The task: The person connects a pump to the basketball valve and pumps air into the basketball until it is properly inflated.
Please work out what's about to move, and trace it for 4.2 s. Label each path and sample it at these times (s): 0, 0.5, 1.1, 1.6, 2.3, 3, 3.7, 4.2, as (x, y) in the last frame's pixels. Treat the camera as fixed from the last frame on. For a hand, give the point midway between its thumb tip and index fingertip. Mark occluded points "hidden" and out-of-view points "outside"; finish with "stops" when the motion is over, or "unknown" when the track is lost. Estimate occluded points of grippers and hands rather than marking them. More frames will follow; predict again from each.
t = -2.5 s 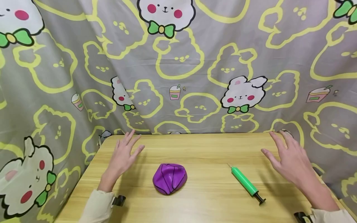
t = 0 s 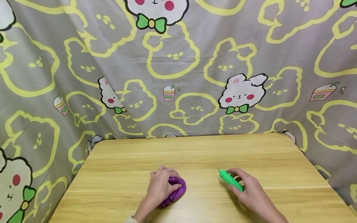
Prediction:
purple basketball: (173, 190) (177, 178) (181, 175) (184, 175) (186, 175) (176, 190) stops
green hand pump with black plunger: (233, 181) (233, 176) (223, 171) (220, 171) (220, 172) (212, 178) (209, 178) (206, 179)
left hand: (181, 185) (182, 173) (186, 170) (188, 172) (189, 174) (189, 185) stops
right hand: (228, 180) (226, 173) (220, 173) (217, 174) (215, 174) (208, 181) (207, 182) (204, 182)

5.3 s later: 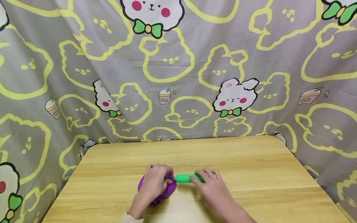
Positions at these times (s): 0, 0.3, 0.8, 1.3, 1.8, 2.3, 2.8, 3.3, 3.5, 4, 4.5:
purple basketball: (158, 187) (153, 184) (143, 179) stops
green hand pump with black plunger: (190, 178) (184, 177) (180, 177) (181, 180) (178, 180) (182, 177) (180, 175) (178, 176) (179, 177) (178, 177) (176, 176)
left hand: (173, 182) (165, 177) (178, 176) (190, 184) (189, 185) (192, 180) (190, 176) (188, 178) (189, 179) (188, 179) (186, 177)
right hand: (196, 182) (197, 181) (195, 185) (193, 187) (191, 187) (197, 183) (216, 181) (209, 182) (200, 182) (201, 183) (210, 182)

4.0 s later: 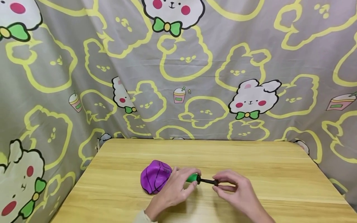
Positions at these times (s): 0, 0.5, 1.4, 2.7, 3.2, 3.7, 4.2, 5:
right hand: (214, 186) (223, 186) (222, 187) (221, 188) (219, 188) (205, 188) (229, 192) (206, 188)

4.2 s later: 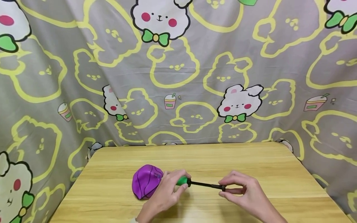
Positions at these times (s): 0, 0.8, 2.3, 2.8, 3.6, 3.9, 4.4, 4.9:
right hand: (219, 191) (198, 190) (197, 189) (206, 190) (212, 190) (203, 190) (202, 191) (221, 189)

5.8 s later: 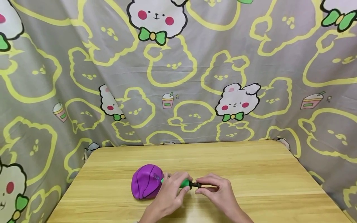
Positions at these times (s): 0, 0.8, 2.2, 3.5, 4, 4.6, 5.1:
left hand: (192, 186) (187, 183) (193, 188) (189, 182) (193, 186) (189, 180) (188, 178)
right hand: (197, 188) (213, 187) (196, 190) (210, 185) (199, 188) (208, 185) (218, 183)

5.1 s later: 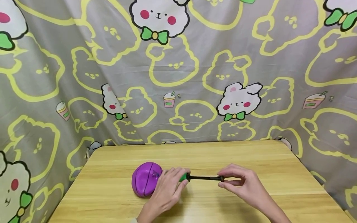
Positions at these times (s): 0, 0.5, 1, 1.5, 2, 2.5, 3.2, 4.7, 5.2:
left hand: (190, 177) (192, 181) (195, 186) (193, 181) (191, 179) (192, 182) (195, 184) (194, 184) (189, 179)
right hand: (220, 182) (210, 183) (198, 187) (210, 185) (221, 181) (207, 184) (200, 186) (200, 185) (198, 181)

